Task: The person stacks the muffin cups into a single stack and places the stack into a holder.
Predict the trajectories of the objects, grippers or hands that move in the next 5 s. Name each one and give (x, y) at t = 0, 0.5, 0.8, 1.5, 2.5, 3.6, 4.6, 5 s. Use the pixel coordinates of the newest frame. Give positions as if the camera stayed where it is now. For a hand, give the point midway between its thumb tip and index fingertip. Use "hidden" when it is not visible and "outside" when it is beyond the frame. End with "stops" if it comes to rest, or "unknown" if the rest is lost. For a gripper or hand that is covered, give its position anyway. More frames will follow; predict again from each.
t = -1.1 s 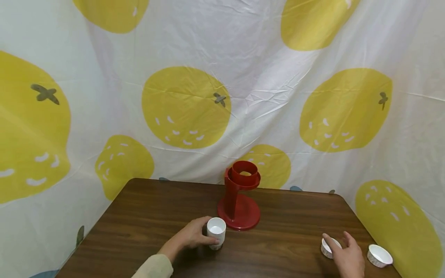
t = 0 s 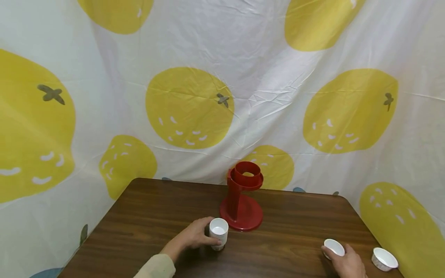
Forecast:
white paper muffin cup: (334, 249) (328, 248) (321, 244) (300, 231) (271, 221) (242, 216) (221, 219) (219, 224)
right hand: (329, 240) (322, 240) (315, 236) (297, 224) (270, 214) (241, 210) (223, 212) (220, 217)

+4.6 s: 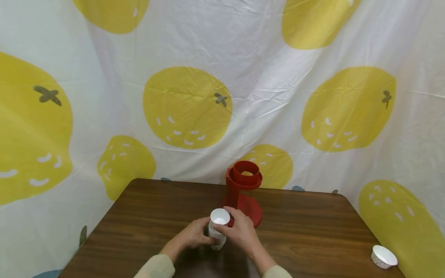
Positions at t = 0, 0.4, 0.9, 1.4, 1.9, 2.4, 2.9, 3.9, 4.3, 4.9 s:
right hand: (221, 212) (219, 217) (221, 221) (226, 221) (237, 221) (253, 218) (270, 216) (301, 219) (321, 223) (360, 238)

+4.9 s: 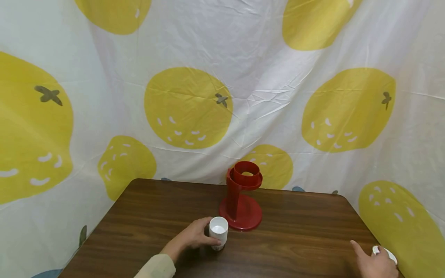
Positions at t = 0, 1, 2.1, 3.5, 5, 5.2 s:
white paper muffin cup: (385, 255) (384, 257) hidden (310, 218) (254, 209) (250, 210)
right hand: (360, 238) (376, 253) unknown

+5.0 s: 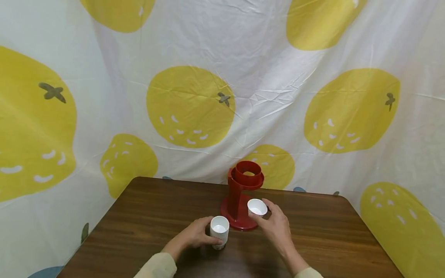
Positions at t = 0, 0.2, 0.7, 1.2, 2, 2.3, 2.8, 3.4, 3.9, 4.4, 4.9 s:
stack of white muffin cups: (219, 236) (219, 235) (219, 236) (219, 236) (219, 238) (219, 237) (219, 235) (218, 234) (219, 234) (224, 222) (232, 201)
white paper muffin cup: (257, 208) (252, 209) (239, 211) (228, 215) (219, 221) (220, 224) (219, 224) (219, 224) (219, 223) (225, 212) (233, 189)
right hand: (257, 203) (251, 203) (239, 205) (229, 209) (221, 215) (221, 218) (222, 222) (226, 224) (224, 224) (230, 215) (238, 194)

